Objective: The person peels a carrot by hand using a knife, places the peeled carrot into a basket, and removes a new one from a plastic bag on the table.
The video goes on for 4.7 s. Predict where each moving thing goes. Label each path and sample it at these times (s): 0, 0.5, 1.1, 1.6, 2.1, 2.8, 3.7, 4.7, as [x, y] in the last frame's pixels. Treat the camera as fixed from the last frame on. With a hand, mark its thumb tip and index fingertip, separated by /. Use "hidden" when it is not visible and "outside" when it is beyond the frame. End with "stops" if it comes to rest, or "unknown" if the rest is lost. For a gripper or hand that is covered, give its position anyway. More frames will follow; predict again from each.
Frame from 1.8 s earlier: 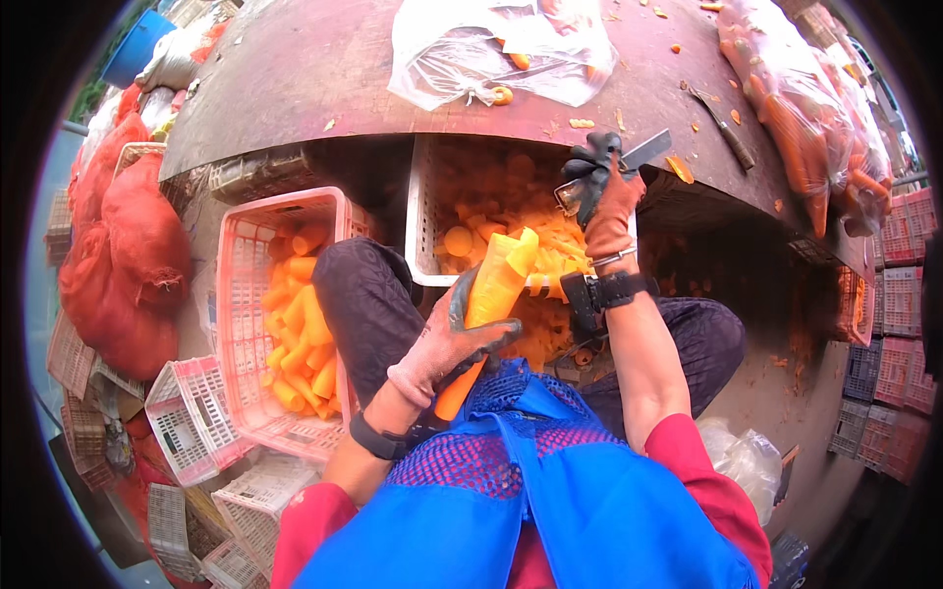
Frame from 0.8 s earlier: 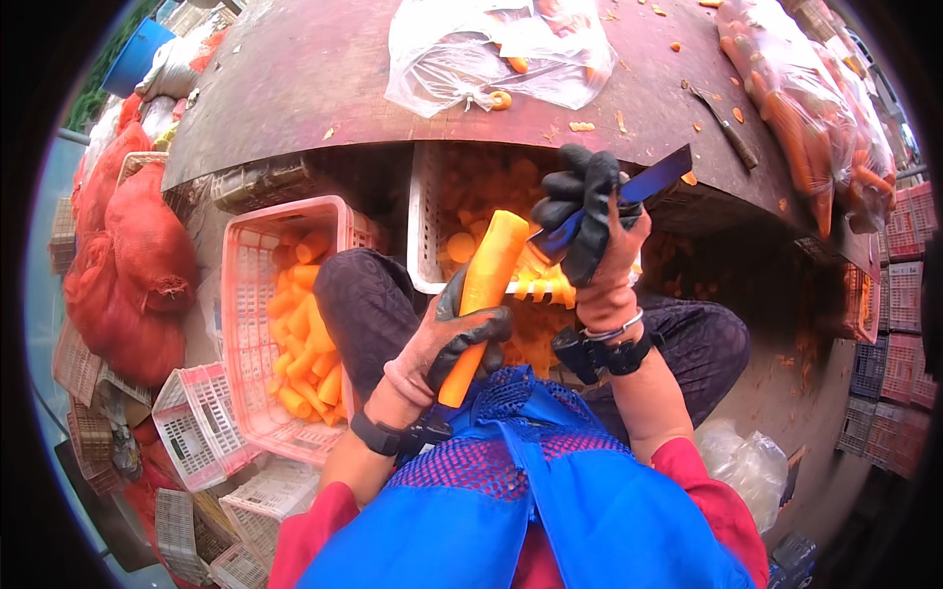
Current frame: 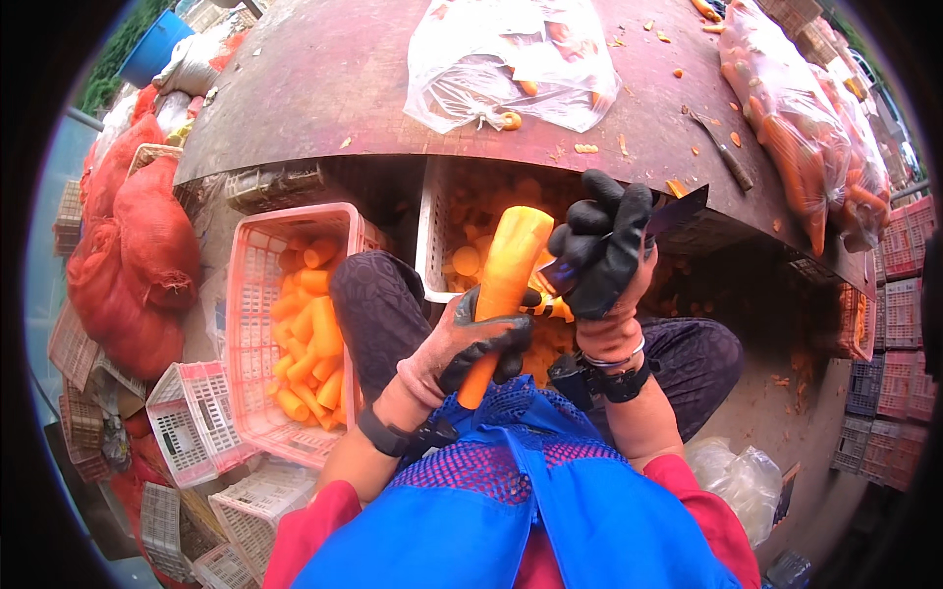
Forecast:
large thick carrot: [500, 297] [500, 317] [315, 252] [269, 317] [259, 337] [260, 336] [283, 415] hidden
knife with peeler handle: [631, 237] [611, 185] [591, 188] [339, 203] [287, 275] [283, 340] [279, 364] [666, 217]
left hand: [510, 328]/[531, 301] [502, 375]/[523, 338] [342, 283]/[355, 252] [299, 339]/[286, 334] [281, 368]/[249, 359] [292, 373]/[264, 365] [298, 405]/[280, 395] [531, 94]/[507, 94]
right hand: [644, 193]/[591, 180] [614, 153]/[587, 155] [566, 174]/[541, 155] [313, 222]/[311, 232] [281, 307]/[277, 304] [289, 351]/[303, 343] [288, 383]/[295, 389] [630, 209]/[613, 203]

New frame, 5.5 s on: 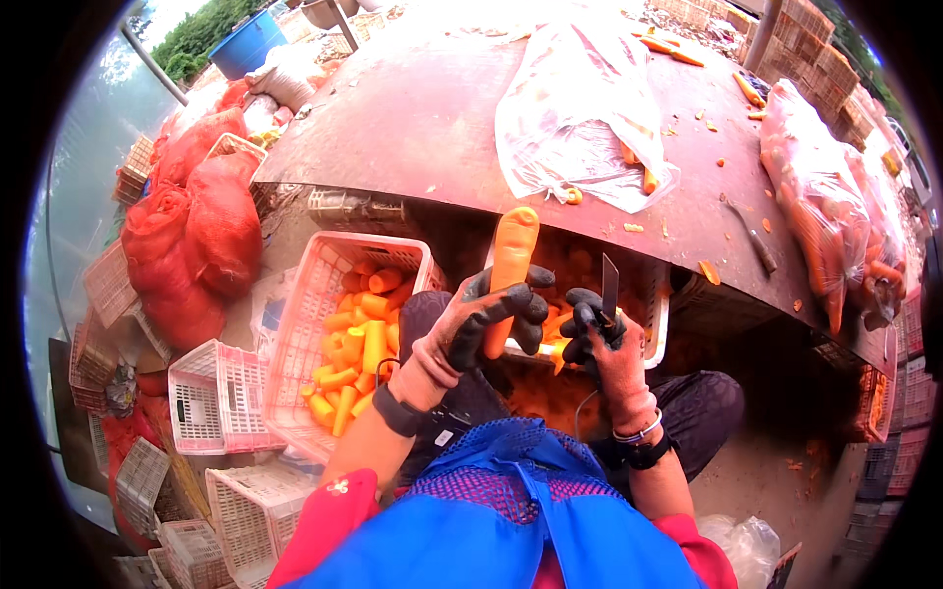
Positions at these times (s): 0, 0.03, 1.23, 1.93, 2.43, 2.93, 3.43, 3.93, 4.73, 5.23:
knife with peeler handle: [609, 302] [609, 310] [607, 304] [580, 330] [610, 331] [618, 303] [617, 329] [644, 274] [593, 318] [628, 258]
tapered carrot: [508, 277] [513, 285] [543, 365] [583, 409] [559, 343] [561, 362] [544, 344] [524, 337] stops
left hand: [524, 301]/[543, 277] [530, 311]/[545, 284] [540, 397]/[548, 353] [581, 421]/[591, 383] [559, 366]/[563, 310] [563, 365]/[573, 366] [538, 337]/[560, 346] [514, 331]/[539, 345] [500, 323]/[527, 332] [502, 321]/[538, 326]
right hand: [582, 321]/[578, 299] [582, 328]/[579, 306] [596, 327]/[600, 319] [589, 349]/[591, 336] [589, 332]/[572, 323] [593, 303]/[588, 307] [588, 313]/[567, 311] [626, 259]/[615, 259] [571, 296]/[556, 299] [617, 238]/[602, 246]

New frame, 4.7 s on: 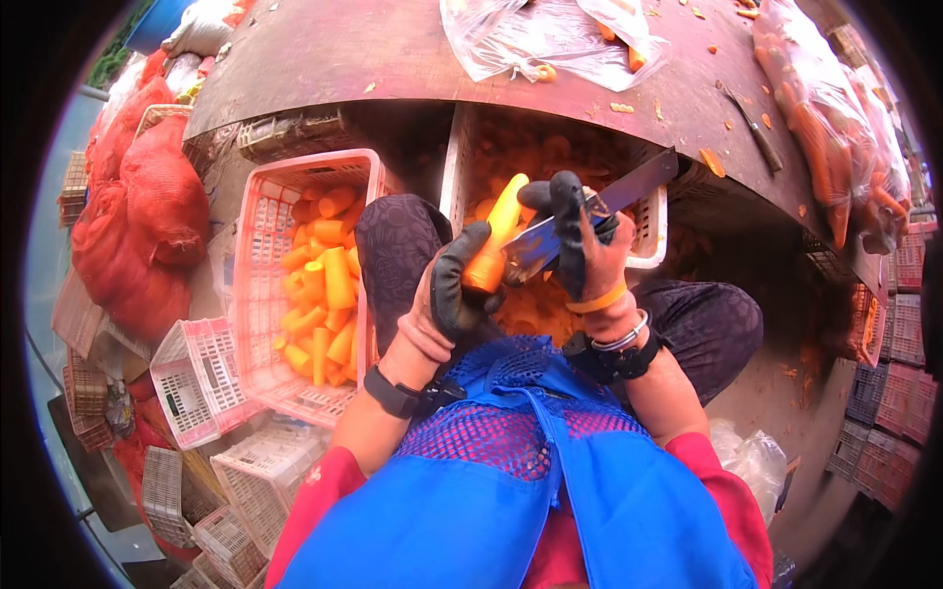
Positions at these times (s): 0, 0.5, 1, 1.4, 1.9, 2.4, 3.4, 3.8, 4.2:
knife with peeler handle: [592, 214] [622, 140] [574, 207] [627, 192] [630, 149] [580, 214] [611, 221] [627, 150] [634, 197]
tapered carrot: [497, 236] [504, 239] [515, 250] [520, 234] [531, 231] [525, 244] [519, 227] [534, 238] [525, 232]
left hand: [474, 229]/[507, 235] [476, 226]/[522, 227] [537, 263]/[537, 217] [503, 221]/[528, 225] [523, 242]/[536, 231] [539, 278]/[529, 224] [528, 261]/[528, 224] [511, 222]/[551, 240] [516, 229]/[543, 231]
right hand: [562, 188]/[541, 192] [608, 117]/[589, 127] [553, 187]/[539, 194] [621, 165]/[589, 166] [616, 129]/[599, 138] [558, 198]/[539, 203] [586, 198]/[563, 199] [617, 131]/[601, 141] [627, 169]/[598, 173]

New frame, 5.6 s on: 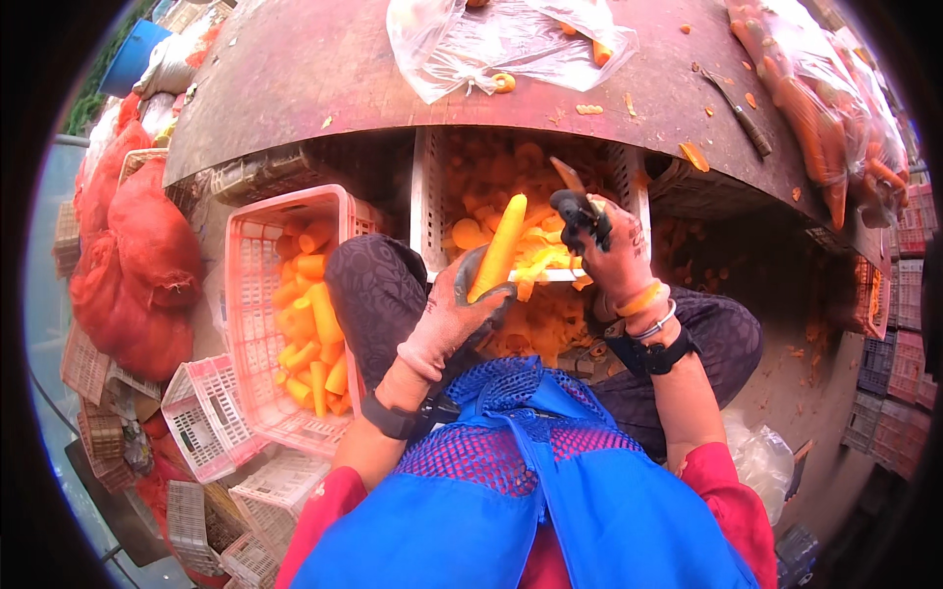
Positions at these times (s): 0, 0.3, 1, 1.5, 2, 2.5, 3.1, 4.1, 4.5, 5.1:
knife with peeler handle: [579, 199] [586, 211] [604, 224] [637, 216] [637, 178] [623, 201] [600, 203] [655, 192] [645, 193] [637, 221]
tapered carrot: [497, 253] [453, 249] [543, 306] [518, 288] [522, 287] [515, 285] [515, 275] [517, 289] [509, 290] [278, 326]
left hand: [507, 296]/[496, 256] [489, 269]/[488, 225] [498, 341]/[521, 287] [514, 284]/[539, 287] [526, 310]/[529, 273] [525, 317]/[512, 256] [503, 317]/[489, 256] [529, 322]/[516, 263] [524, 319]/[504, 247] [285, 335]/[246, 305]
right hand: [569, 224]/[563, 209] [565, 221]/[546, 234] [578, 240]/[553, 242] [647, 173]/[595, 174] [624, 154]/[591, 151] [601, 165]/[575, 166] [560, 209]/[551, 188] [653, 158]/[614, 152] [629, 162]/[607, 145] [622, 193]/[604, 193]

